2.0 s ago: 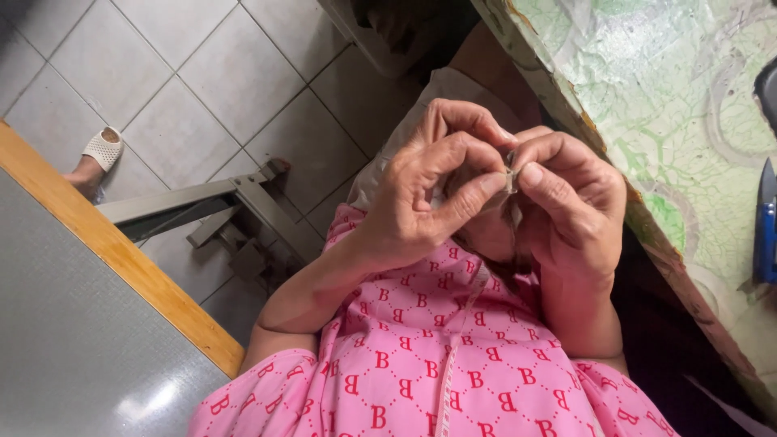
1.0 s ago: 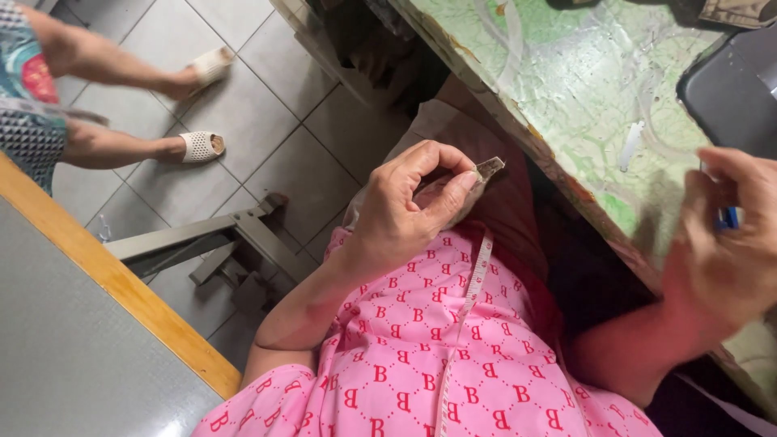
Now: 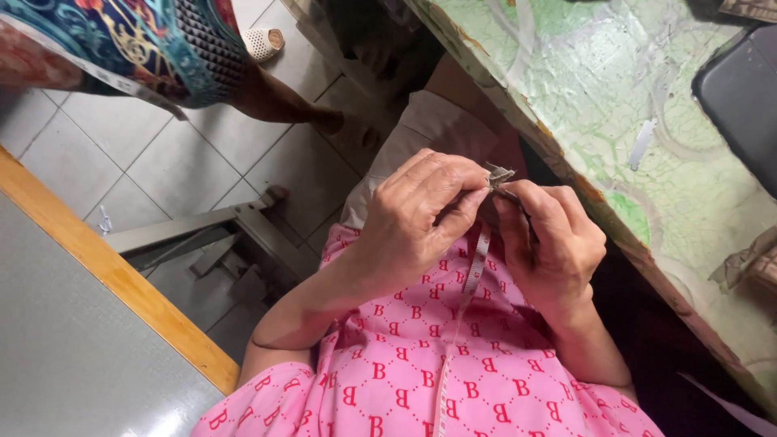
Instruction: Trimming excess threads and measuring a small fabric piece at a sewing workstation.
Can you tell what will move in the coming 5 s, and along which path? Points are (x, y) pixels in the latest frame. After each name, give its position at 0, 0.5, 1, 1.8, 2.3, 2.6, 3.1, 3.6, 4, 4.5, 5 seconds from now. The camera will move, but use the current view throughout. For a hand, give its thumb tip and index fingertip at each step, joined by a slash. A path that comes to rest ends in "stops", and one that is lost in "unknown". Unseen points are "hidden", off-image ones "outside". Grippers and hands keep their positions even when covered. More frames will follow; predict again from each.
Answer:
small khaki fabric piece: (495, 180) (492, 182) (510, 192) (513, 210) (527, 230) (526, 241) (515, 231) (501, 229) (486, 219) (482, 181) (480, 209)
blue thread snips: (510, 197) (506, 194) (518, 204) (560, 223) (585, 215) (581, 211) (564, 200) (553, 214) (555, 213) (537, 192) (547, 206)
left hand: (482, 188)/(482, 189) (480, 193)/(481, 197) (495, 200)/(497, 205) (491, 206)/(495, 212) (503, 178)/(509, 173) (537, 215)/(540, 186) (502, 167)/(498, 160) (501, 184)/(506, 169) (477, 156)/(490, 151) (469, 176)/(466, 154) (468, 193)/(471, 169)
right hand: (508, 196)/(509, 186) (503, 198)/(508, 188) (515, 208)/(522, 194) (520, 207)/(522, 209) (535, 204)/(543, 199) (535, 198)/(539, 195) (518, 188)/(528, 190) (511, 186)/(517, 190) (504, 186)/(509, 174) (495, 178)/(501, 170) (501, 189)/(500, 181)

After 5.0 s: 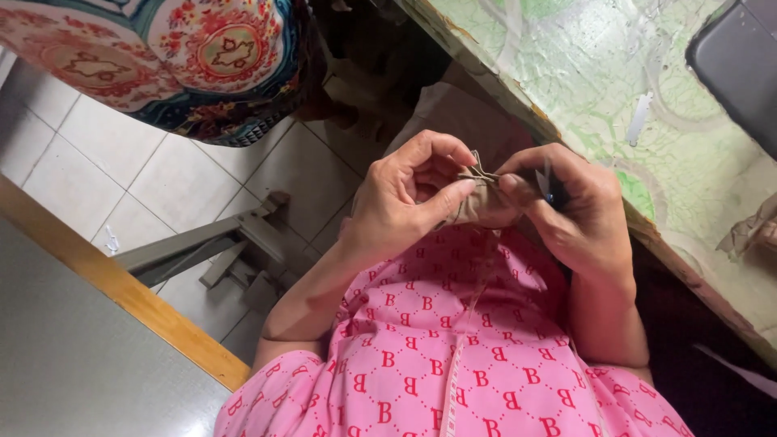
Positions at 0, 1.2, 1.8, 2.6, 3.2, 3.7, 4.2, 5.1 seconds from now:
small khaki fabric piece: (483, 197) (499, 205) (479, 217) (505, 215) (509, 218) (514, 211) (510, 203) (488, 199)
blue thread snips: (550, 188) (560, 222) (482, 241) (554, 235) (539, 244) (572, 237) (650, 245) (565, 222)
left hand: (469, 182)/(470, 158) (484, 195)/(480, 155) (472, 205)/(497, 179) (490, 210)/(496, 170) (506, 213)/(514, 177) (501, 201)/(506, 167) (494, 193)/(497, 170) (478, 183)/(488, 176)
right hand: (502, 175)/(501, 168) (520, 187)/(523, 184) (493, 228)/(487, 202) (517, 203)/(520, 198) (526, 207)/(523, 206) (541, 201)/(539, 200) (612, 217)/(627, 219) (512, 203)/(524, 191)

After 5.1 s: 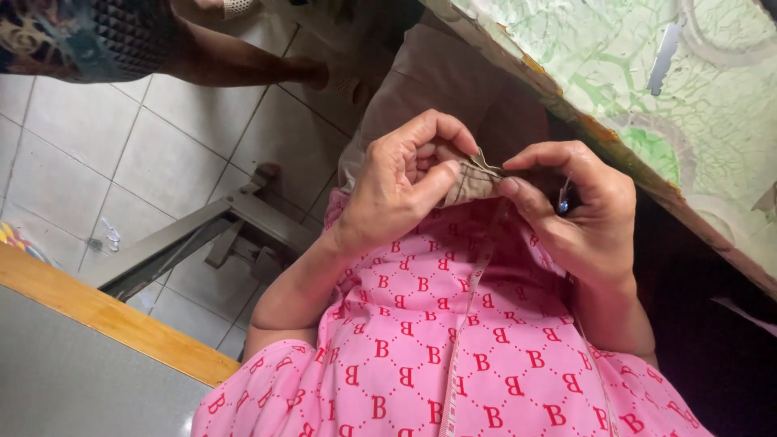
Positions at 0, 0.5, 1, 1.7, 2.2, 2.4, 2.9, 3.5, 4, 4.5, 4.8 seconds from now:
small khaki fabric piece: (474, 181) (492, 170) (482, 136) (501, 165) (497, 153) (465, 165) (401, 155) (403, 164) (420, 120) (370, 121) (424, 170)
blue thread snips: (565, 198) (584, 192) (511, 204) (552, 117) hidden hidden hidden (507, 69) (495, 77) (452, 111) (475, 154)
left hand: (460, 166)/(471, 157) (484, 179)/(475, 150) (478, 156)/(478, 139) (461, 141)/(469, 113) (474, 104)/(484, 74) (410, 95)/(417, 86) (344, 86)/(357, 69) (311, 81)/(324, 78) (369, 86)/(367, 76) (323, 89)/(333, 90) (378, 121)/(397, 115)
right hand: (503, 180)/(515, 165) (519, 170)/(533, 157) (466, 195)/(496, 152) (511, 101)/(510, 82) (584, 35)/(584, 43) (557, 28)/(561, 69) (463, 47)/(463, 31) (467, 45)/(464, 48) (448, 55)/(457, 61) (404, 89)/(404, 91) (439, 123)/(435, 126)

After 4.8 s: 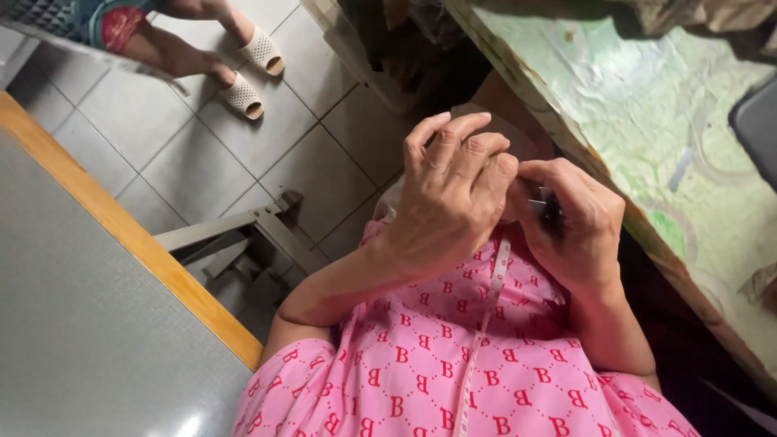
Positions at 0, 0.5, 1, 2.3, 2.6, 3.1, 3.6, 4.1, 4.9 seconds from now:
small khaki fabric piece: (510, 209) (507, 242) (523, 193) (532, 197) (534, 205) (535, 214) (529, 233) (520, 214) (522, 187)
blue thread snips: (546, 206) (582, 192) (602, 206) (532, 193) (576, 211) (569, 204) (562, 206) (572, 184) (526, 190)
left hand: (498, 162)/(506, 162) (531, 188)/(528, 196) (516, 174)/(513, 180) (523, 187)/(524, 192) (534, 194)/(532, 197) (527, 200)/(527, 208) (531, 194)/(527, 198) (523, 189)/(518, 193) (515, 183)/(513, 186)
right hand: (520, 178)/(518, 179) (530, 192)/(527, 191) (562, 195)/(583, 181) (537, 201)/(536, 192) (541, 198)/(546, 199) (540, 207)/(544, 212) (534, 200)/(539, 203) (535, 184)/(558, 177) (530, 197)/(532, 188)

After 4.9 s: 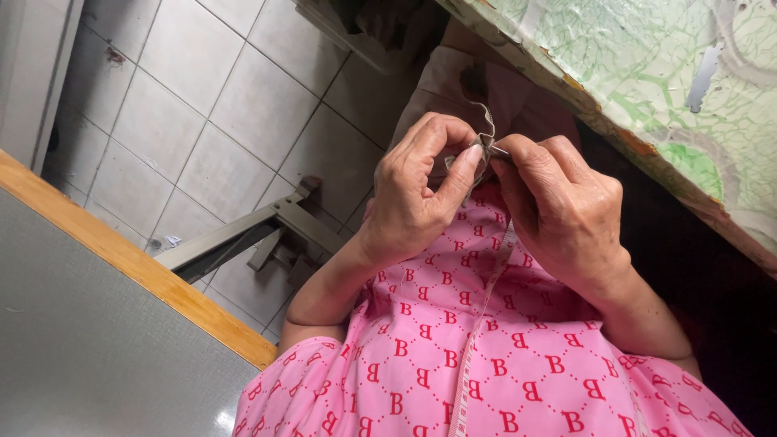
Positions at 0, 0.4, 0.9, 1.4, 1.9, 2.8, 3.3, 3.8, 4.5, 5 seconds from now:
small khaki fabric piece: (481, 152) (485, 150) (484, 150) (477, 170) (492, 187) (464, 163) (471, 153) (476, 149) (481, 160) (488, 162)
blue thread snips: (498, 151) (496, 150) (538, 166) (516, 160) (525, 148) (525, 142) (494, 145) (486, 146) (517, 160) (546, 166)
left hand: (471, 148)/(472, 151) (474, 148)/(473, 154) (470, 155)/(471, 158) (466, 163)/(466, 165) (474, 153)/(463, 151) (464, 136)/(462, 143) (466, 140)/(466, 144) (468, 145)/(466, 147) (458, 160)/(461, 162) (464, 148)/(462, 150)
right hand: (503, 157)/(503, 146) (500, 156)/(501, 142) (494, 163)/(505, 140) (504, 154)/(508, 156) (496, 150)/(498, 153) (520, 141)/(525, 127) (497, 153)/(500, 144) (497, 155)/(498, 147) (508, 154)/(499, 138) (502, 166)/(514, 148)

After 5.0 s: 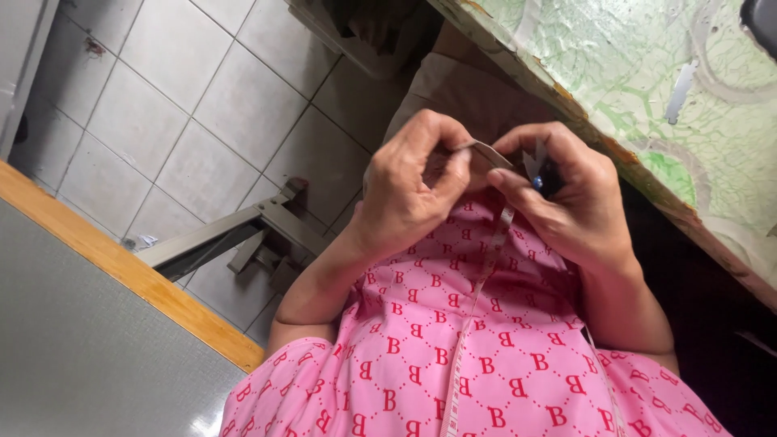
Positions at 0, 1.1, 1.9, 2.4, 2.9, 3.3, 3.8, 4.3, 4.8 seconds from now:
small khaki fabric piece: (483, 164) (470, 181) (470, 187) (476, 170) (367, 66) (391, 216) (446, 217) (429, 202) (421, 207)
blue thread snips: (538, 170) (629, 211) (651, 180) (630, 217) (433, 275) (494, 152) (544, 134) (549, 129) (606, 125)
left hand: (462, 149)/(459, 150) (407, 131)/(393, 100) (388, 122)/(390, 116) (385, 116)/(393, 119) (351, 86)/(333, 77) (422, 138)/(426, 138) (450, 159)/(462, 141) (469, 158)/(474, 147) (466, 162)/(472, 155)
right hand: (496, 168)/(507, 151) (568, 201)/(573, 193) (582, 191)/(590, 167) (566, 197)/(604, 194) (432, 260)/(422, 246) (436, 156)/(439, 98) (482, 162)/(476, 103) (494, 154)/(498, 131) (533, 148)/(552, 128)

